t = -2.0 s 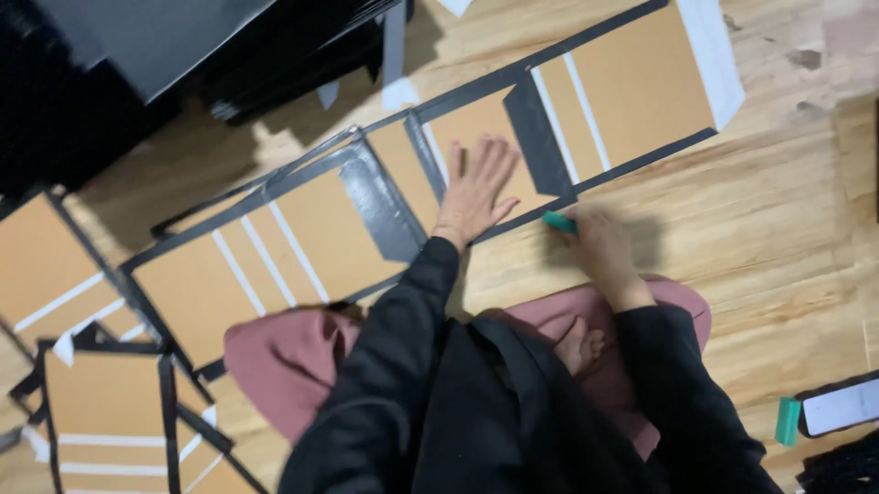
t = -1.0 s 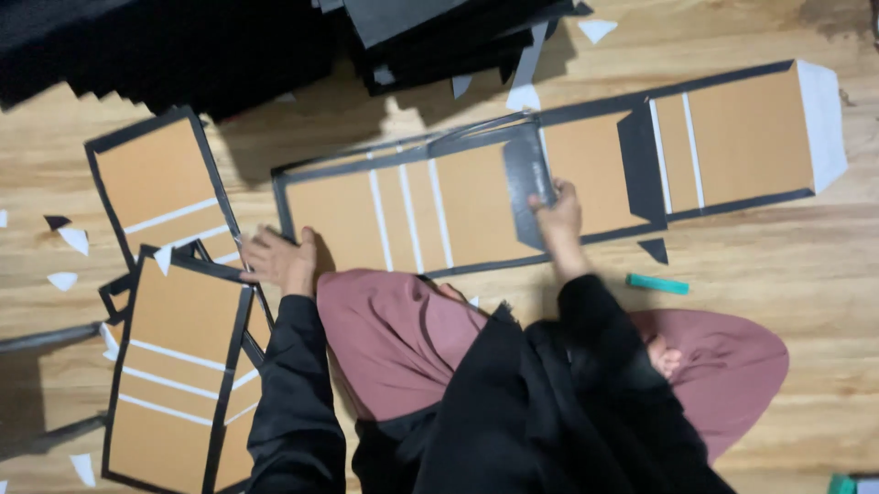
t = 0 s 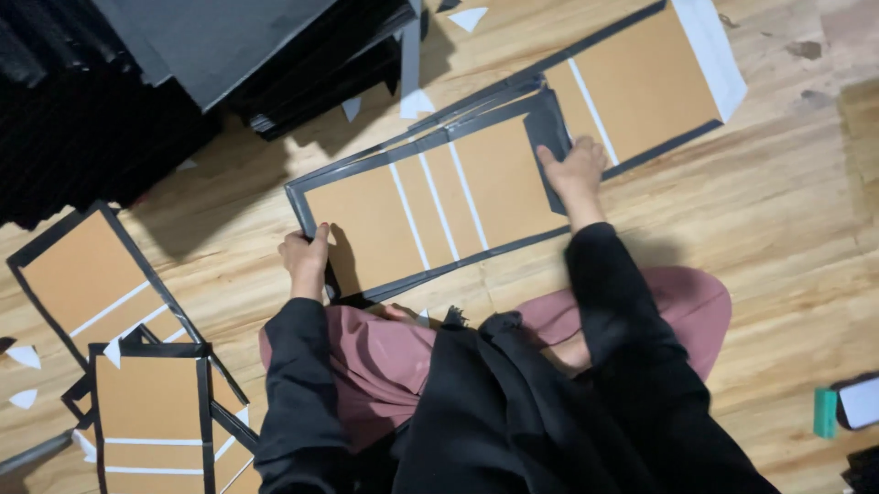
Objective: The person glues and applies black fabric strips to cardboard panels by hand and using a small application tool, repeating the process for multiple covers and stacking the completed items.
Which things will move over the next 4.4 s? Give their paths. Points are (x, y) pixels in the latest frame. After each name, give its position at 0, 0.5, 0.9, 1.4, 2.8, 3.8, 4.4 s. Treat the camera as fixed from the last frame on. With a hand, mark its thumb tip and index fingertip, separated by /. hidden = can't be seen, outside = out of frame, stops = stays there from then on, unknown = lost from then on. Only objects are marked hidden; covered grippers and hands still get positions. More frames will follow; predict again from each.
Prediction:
bundle of black-edged cardboard covers: (433, 202) (425, 201) (431, 198) (433, 195) (433, 169) (422, 234) (443, 198)
left hand: (323, 226)/(302, 235) (314, 222)/(287, 232) (306, 227)/(293, 228) (304, 228)/(305, 226) (262, 234)/(258, 244) (307, 271)/(291, 262) (307, 244)/(293, 249)
right hand: (543, 148)/(576, 145) (524, 168)/(561, 155) (530, 162)/(565, 153) (540, 153)/(569, 146) (590, 154)/(604, 133) (575, 223)/(592, 218) (576, 217)/(590, 191)

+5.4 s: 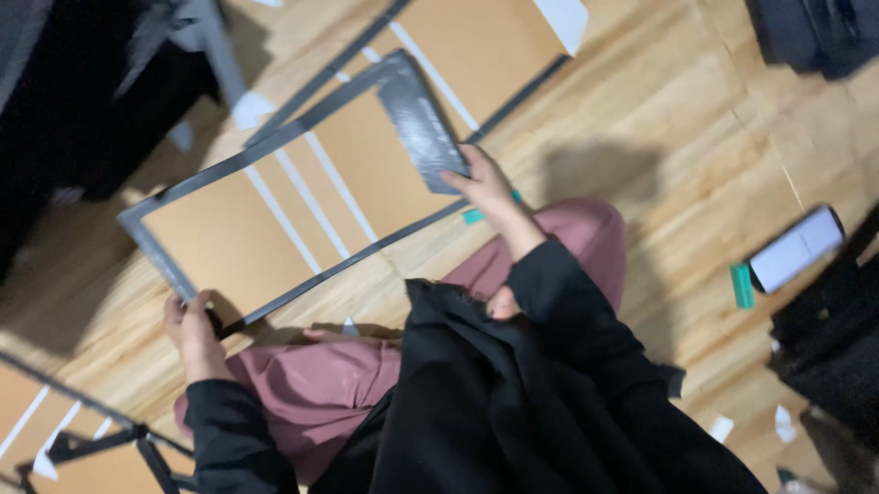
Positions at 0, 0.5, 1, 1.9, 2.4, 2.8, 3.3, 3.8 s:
small green application tool: (474, 215) (474, 215) (474, 215) (474, 215) (474, 215) (474, 215) (481, 210) (324, 86)
bundle of black-edged cardboard covers: (305, 202) (295, 119) outside outside stops
black-edged cardboard cover: (446, 69) (446, 69) (446, 69) (332, 163) (278, 216) (263, 228) stops
left hand: (201, 293)/(184, 290) outside outside (301, 270)/(288, 231) (255, 321)/(237, 274) (384, 175)/(405, 144) (383, 221)/(388, 162) (381, 211)/(376, 178)
right hand: (440, 177)/(446, 150) (499, 200)/(508, 163) outside (478, 106)/(502, 71) (406, 171)/(413, 127) (405, 194)/(387, 169) (493, 215)/(473, 195) (334, 100)/(326, 84)

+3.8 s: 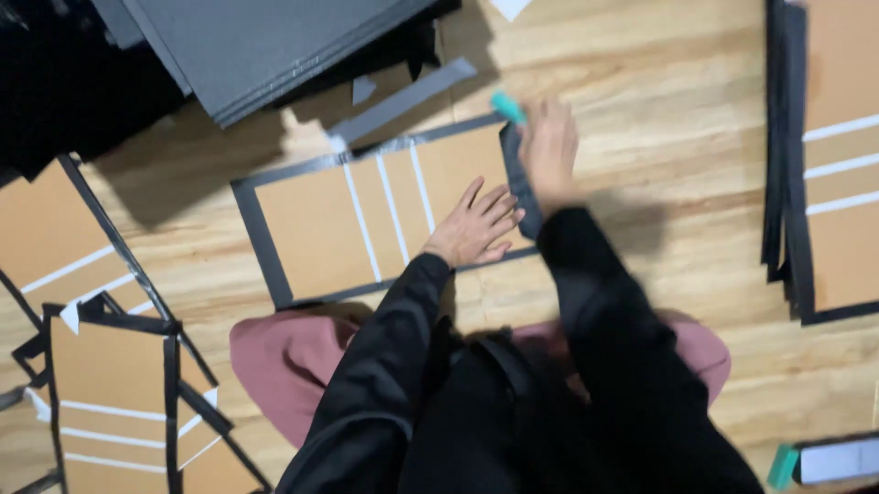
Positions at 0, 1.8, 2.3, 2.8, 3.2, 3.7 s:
small green application tool: (508, 108) (541, 324) stops
black-edged cardboard cover: (389, 209) (384, 235) outside outside outside outside
stack of cardboard covers with white flaps: (831, 165) (831, 165) (831, 165) (831, 165) (862, 129) (858, 130)
left hand: (509, 249)/(521, 217) (422, 271)/(383, 256) unknown
right hand: (522, 131)/(522, 114) (503, 233)/(510, 223) unknown

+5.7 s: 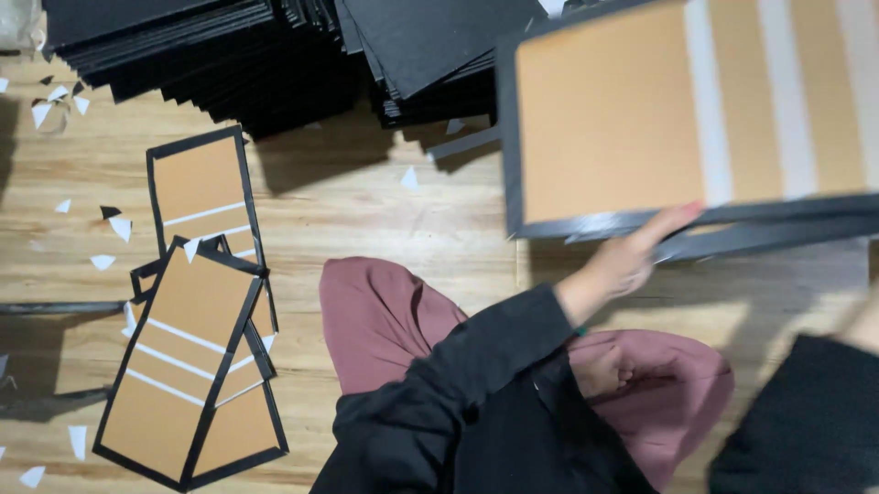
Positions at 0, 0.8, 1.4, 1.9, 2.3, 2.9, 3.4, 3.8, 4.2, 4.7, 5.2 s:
small green application tool: (566, 324) (566, 324) (546, 314) (613, 292) (623, 264) (535, 148) (542, 240) (555, 175) (542, 248) (599, 280) (593, 276)
stack of cardboard covers with white flaps: (755, 117) (525, 208) (589, 198) stops
black-edged cardboard cover: hidden hidden (432, 214) (437, 207) (435, 206) (424, 210) (424, 210) (424, 210) (431, 200) (383, 193) (383, 193)
left hand: (630, 264)/(696, 212) (396, 250)/(360, 254) (497, 243)/(486, 215) (538, 223)/(568, 217) (525, 238)/(563, 216) (524, 230)/(538, 216) (521, 220)/(535, 208) (517, 218)/(530, 208) (521, 219)/(550, 199) (540, 218)/(582, 201) (564, 232)/(593, 229)
right hand: outside (524, 247)/(524, 266) (560, 321)/(561, 310) (606, 304)/(619, 294) (617, 266)/(629, 258) (534, 165)/(541, 151) (543, 259)/(549, 241) (549, 183)/(557, 180) (541, 259)/(549, 250) (581, 270)/(589, 271) (578, 270)/(591, 267)

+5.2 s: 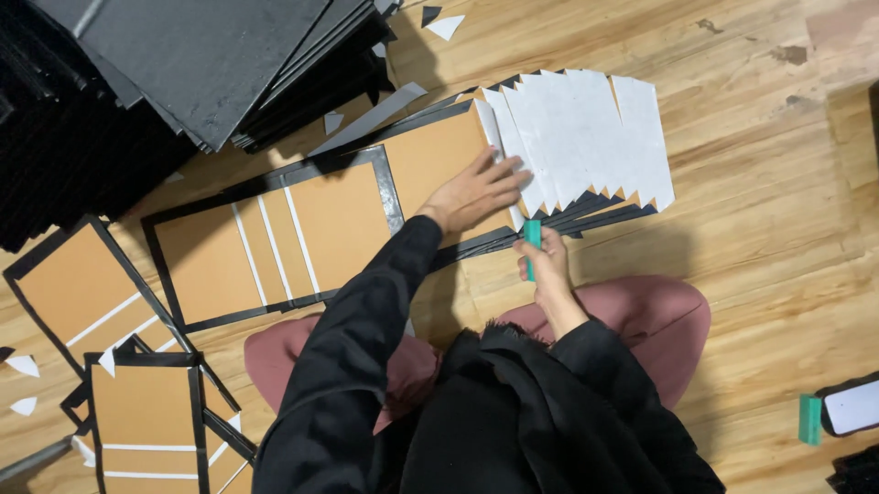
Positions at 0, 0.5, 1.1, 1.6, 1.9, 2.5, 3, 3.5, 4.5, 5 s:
small green application tool: (532, 247) (513, 184) (489, 215) (538, 238) (527, 222) (546, 218) (546, 215) (528, 176) (481, 246) (569, 242)
left hand: (488, 204)/(517, 193) (467, 215)/(489, 192) (460, 192)/(465, 183) (458, 206)/(465, 197) (439, 199)/(437, 197) (467, 188)/(486, 183) (476, 186)/(489, 179) (469, 198)/(475, 185) (466, 197)/(482, 180) (478, 226)/(556, 189)
right hand: (514, 244)/(529, 233) (516, 192)/(517, 174) (499, 224)/(499, 211) (545, 248)/(538, 232) (513, 224)/(527, 213) (536, 223)/(545, 215) (535, 219)/(540, 211) (528, 183)/(534, 164) (485, 257)/(483, 243) (576, 220)/(564, 215)

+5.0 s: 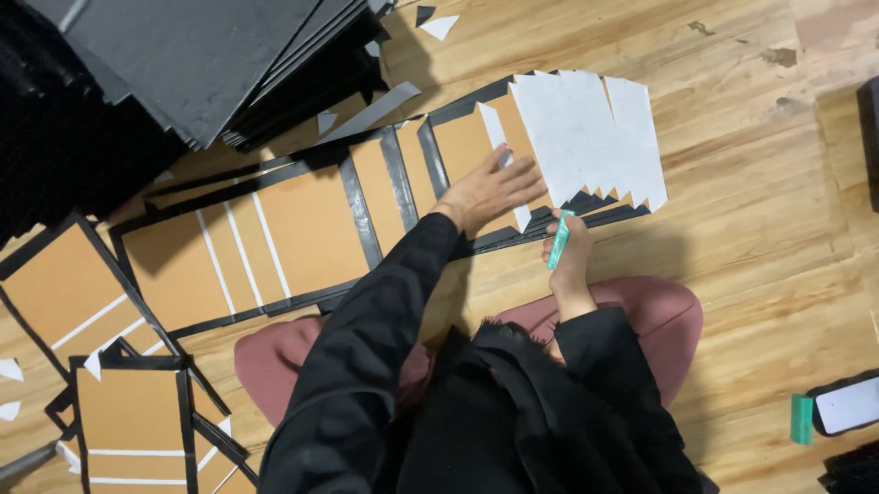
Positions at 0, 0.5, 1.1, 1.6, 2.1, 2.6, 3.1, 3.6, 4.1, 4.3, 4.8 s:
small green application tool: (560, 239) (565, 224) (489, 124) (518, 240) (504, 242) (567, 212) (568, 205) (553, 168) (495, 138) (513, 207) (510, 221)
left hand: (470, 223)/(547, 186) (489, 197)/(512, 185) (491, 193)/(491, 188) (497, 194)/(489, 190) (489, 185)/(502, 169) (459, 191)/(457, 187) (492, 201)/(526, 182) (489, 195)/(511, 177) (492, 188)/(492, 182) (483, 180)/(494, 163) (477, 186)/(496, 147)
right hand: (568, 217)/(555, 212) (577, 212)/(564, 200) (491, 139)/(495, 120) (510, 250)/(516, 234) (513, 248)/(515, 237) (552, 209)/(568, 194) (558, 206)/(561, 197) (552, 176)/(559, 156) (498, 147)/(500, 132) (519, 220)/(517, 204) (512, 232)/(512, 219)

